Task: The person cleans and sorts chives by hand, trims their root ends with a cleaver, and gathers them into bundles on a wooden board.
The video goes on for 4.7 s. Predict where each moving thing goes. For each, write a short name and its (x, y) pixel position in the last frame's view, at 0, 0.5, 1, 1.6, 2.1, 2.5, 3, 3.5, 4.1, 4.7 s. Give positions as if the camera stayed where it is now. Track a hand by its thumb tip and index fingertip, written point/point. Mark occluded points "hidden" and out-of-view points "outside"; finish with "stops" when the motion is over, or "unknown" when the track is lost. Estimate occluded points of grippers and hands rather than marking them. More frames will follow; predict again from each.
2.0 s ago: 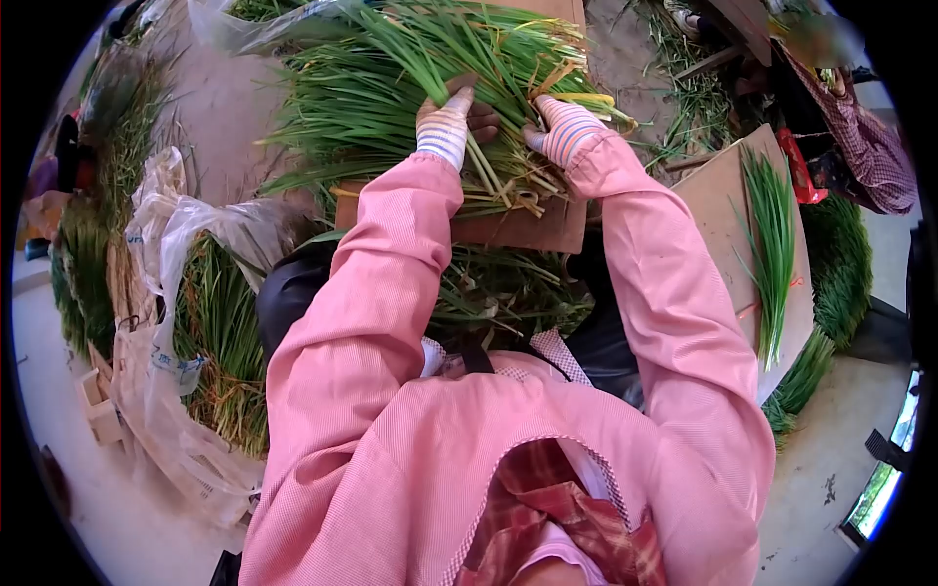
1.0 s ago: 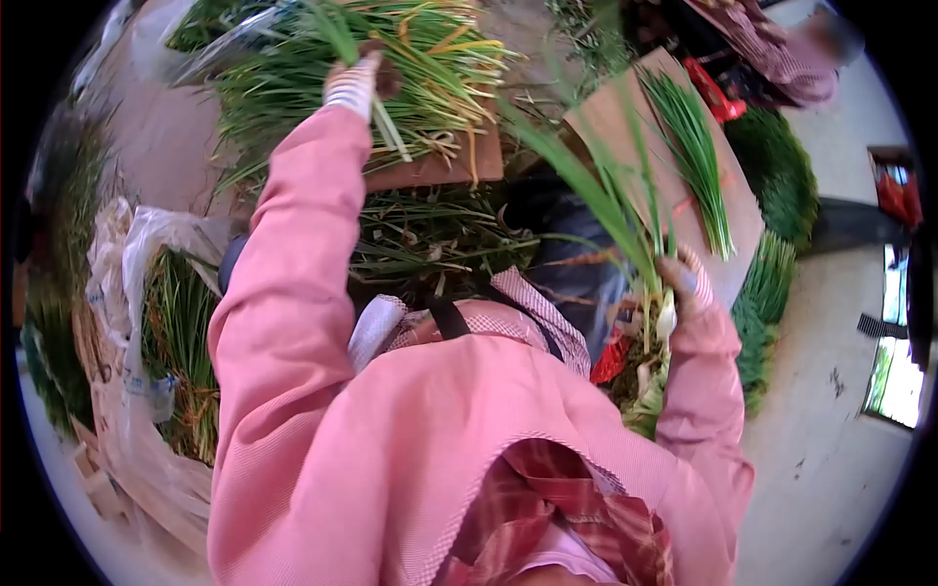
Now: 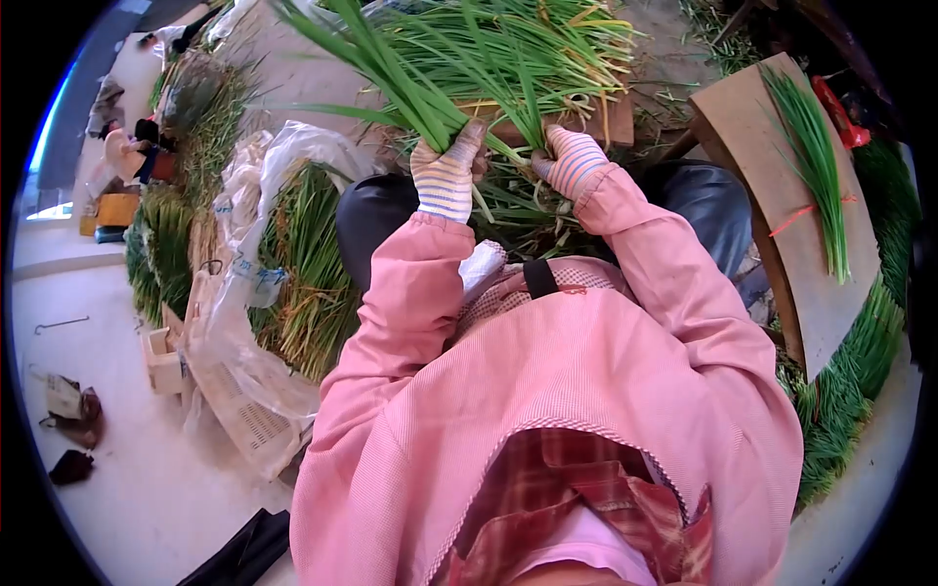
bunch of green chives: (415, 100) (292, 92) (432, 86) (456, 120) (435, 121) (347, 130) (404, 129) (384, 144) (356, 155) (373, 148)
left hand: (481, 119)/(473, 126) (347, 86)/(346, 90) (468, 111)/(477, 111) (502, 144)/(496, 137) (477, 134)/(469, 128) (384, 126)/(377, 129) (435, 118)/(434, 108) (437, 136)/(430, 125) (421, 141)/(414, 130) (440, 139)/(431, 127)
right hand: (536, 160)/(546, 144) (569, 228)/(578, 213) (546, 172)/(532, 174) (522, 163)/(513, 170) (539, 175)/(544, 144) (542, 198)/(547, 192) (579, 109)/(582, 98) (578, 90)/(582, 65) (586, 192)/(562, 180) (602, 107)/(603, 98)

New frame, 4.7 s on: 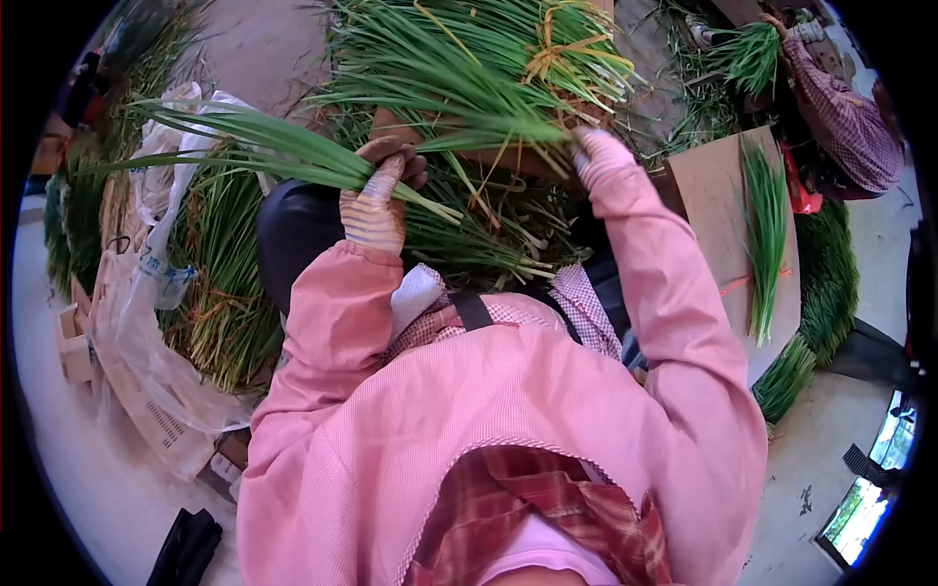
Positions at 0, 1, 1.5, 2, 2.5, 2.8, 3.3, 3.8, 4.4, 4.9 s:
bunch of green chives: (315, 158) (326, 162) (401, 118) (342, 199) (302, 212) (299, 181) (415, 151) (412, 140) (69, 215) (335, 189)
chive stalk with yellowed leaf: hidden hidden hidden (555, 77) outside hidden (479, 177) hidden hidden hidden
single green chive stalk: hidden hidden hidden hidden hidden hidden hidden hidden (561, 130) (682, 93)
left hand: (398, 161)/(390, 143) (419, 162)/(427, 146) (450, 153)/(447, 146) (407, 212)/(405, 203) (362, 198)/(364, 175) (396, 178)/(398, 152) (469, 164)/(468, 183) (479, 179)/(471, 183) (83, 163)/(106, 149) (372, 172)/(389, 172)
right hand: (571, 140)/(574, 130) (570, 148)/(585, 126) (597, 98)/(598, 88) (651, 103)/(657, 93) (784, 7)/outside unknown

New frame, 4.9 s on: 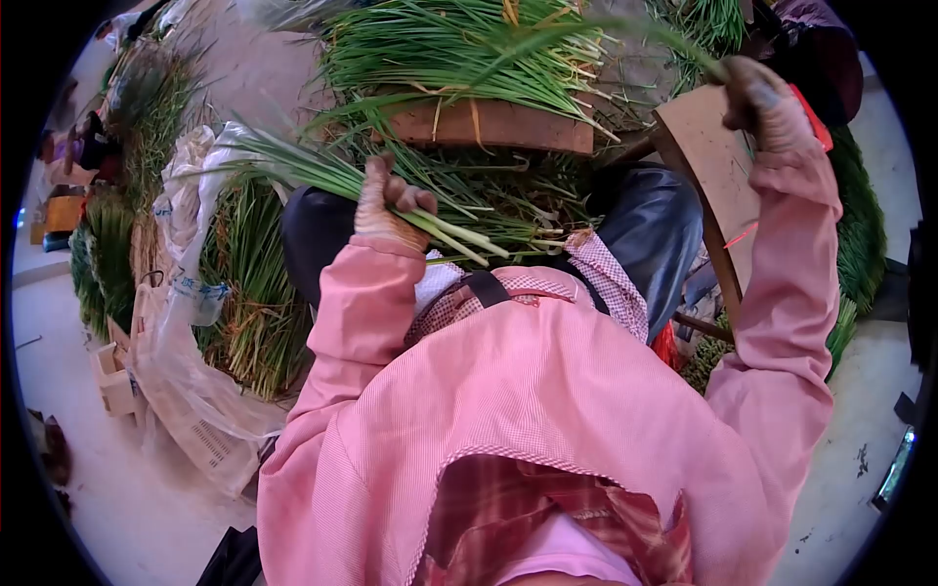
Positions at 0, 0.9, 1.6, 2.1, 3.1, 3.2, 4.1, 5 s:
bunch of green chives: (340, 180) (292, 175) (411, 135) (399, 130) (416, 138) (416, 139) (438, 100) (465, 126)
left hand: (369, 160)/(386, 160) (291, 149)/(308, 132) (460, 141)/(462, 152) (456, 136)/(453, 151) (476, 164)/(477, 177) (474, 165)/(474, 178) (463, 166)/(468, 187) (468, 203)/(475, 199)
right hand: (730, 69)/(713, 67) (597, 115)/(600, 104) (508, 205)/(501, 187) (486, 151)/(476, 148) (492, 213)/(496, 187) (494, 213)/(496, 185) (539, 54)/(522, 54) outside

